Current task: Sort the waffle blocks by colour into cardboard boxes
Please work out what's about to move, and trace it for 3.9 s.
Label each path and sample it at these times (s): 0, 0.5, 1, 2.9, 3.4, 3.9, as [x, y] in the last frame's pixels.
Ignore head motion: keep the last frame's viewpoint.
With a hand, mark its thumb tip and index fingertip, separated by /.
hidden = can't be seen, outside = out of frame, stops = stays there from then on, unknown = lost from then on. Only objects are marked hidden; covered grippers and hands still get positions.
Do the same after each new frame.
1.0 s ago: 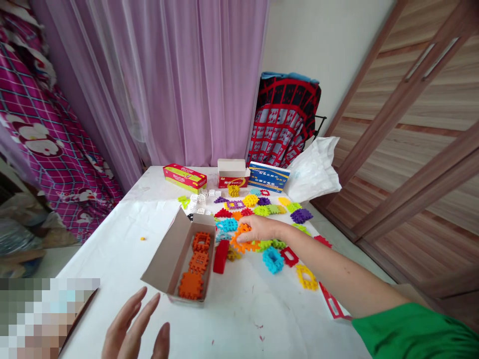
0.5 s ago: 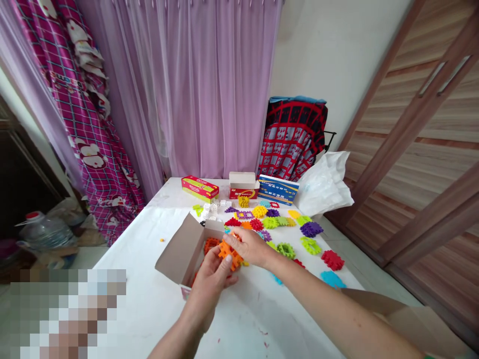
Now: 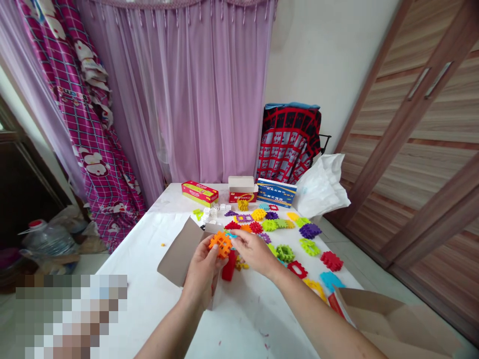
red cardboard box with white-grey interior: [189, 257] [189, 257] [189, 257] hidden hidden [167, 272]
orange square waffle block: [220, 244] [217, 240] [214, 239] [187, 265] stops
small orange waffle piece: [245, 229] [245, 229] [245, 229] [245, 229] [245, 229] [224, 216]
left hand: [221, 242]/[217, 237] [214, 240]/[210, 229] [212, 236]/[207, 228] unknown
right hand: [230, 237]/[225, 236] [223, 250]/[220, 228] [214, 249]/[214, 233] [255, 226]/[249, 224] [247, 234]/[242, 224] [224, 224]/[222, 212]

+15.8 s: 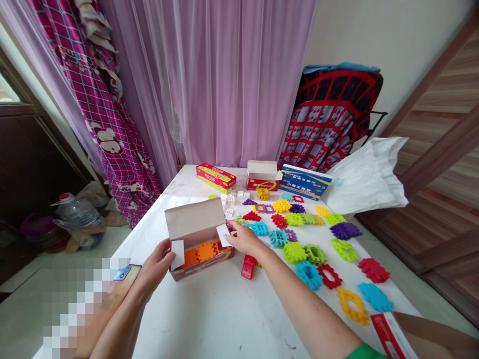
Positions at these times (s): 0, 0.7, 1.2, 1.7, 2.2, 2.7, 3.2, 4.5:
red cardboard box with white-grey interior: [198, 244] [201, 244] [204, 248] [201, 253] [204, 254] [202, 251] stops
left hand: [174, 251]/[174, 238] [179, 242]/[173, 228] [180, 241]/[176, 235] [181, 243]/[180, 238] [179, 248]/[178, 234] [161, 230]/[169, 225] [162, 230]/[173, 226] [180, 256]/[185, 236]
right hand: [226, 237]/[223, 223] [226, 201]/[219, 204] [223, 213]/[219, 214] [227, 243]/[218, 233] [224, 226]/[219, 221] [231, 215]/[226, 214] [224, 221]/[222, 211] [220, 250]/[214, 228]

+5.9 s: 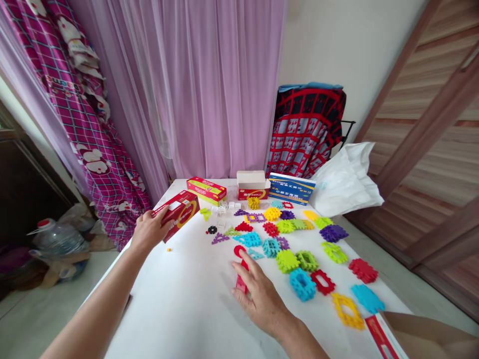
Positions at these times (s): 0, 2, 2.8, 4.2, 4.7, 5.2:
red cardboard box with white-grey interior: [177, 212] [181, 203] stops
red and white cardboard box with brown interior: [415, 337] outside [199, 301] [212, 267] [216, 271] [208, 270]
left hand: [172, 218]/[166, 206] outside/[321, 323] [160, 277]/[158, 267] [207, 273]/[203, 259] [209, 283]/[198, 264] [201, 283]/[193, 263]
right hand: [234, 291]/[230, 264] outside [235, 338]/[239, 288] [220, 317]/[223, 278] [227, 306]/[228, 281] [233, 306]/[229, 280]

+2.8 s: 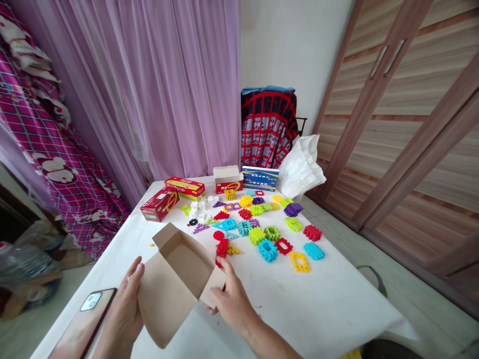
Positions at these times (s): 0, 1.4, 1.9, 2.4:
red and white cardboard box with brown interior: [182, 274] [194, 250] [197, 253] [191, 255]
left hand: [145, 260]/[142, 255] [189, 254]/[185, 246] [190, 261]/[181, 250] [184, 264]/[177, 251]
right hand: [211, 291]/[215, 260] [200, 282]/[203, 255] [205, 272]/[207, 257] [210, 272]/[208, 256]

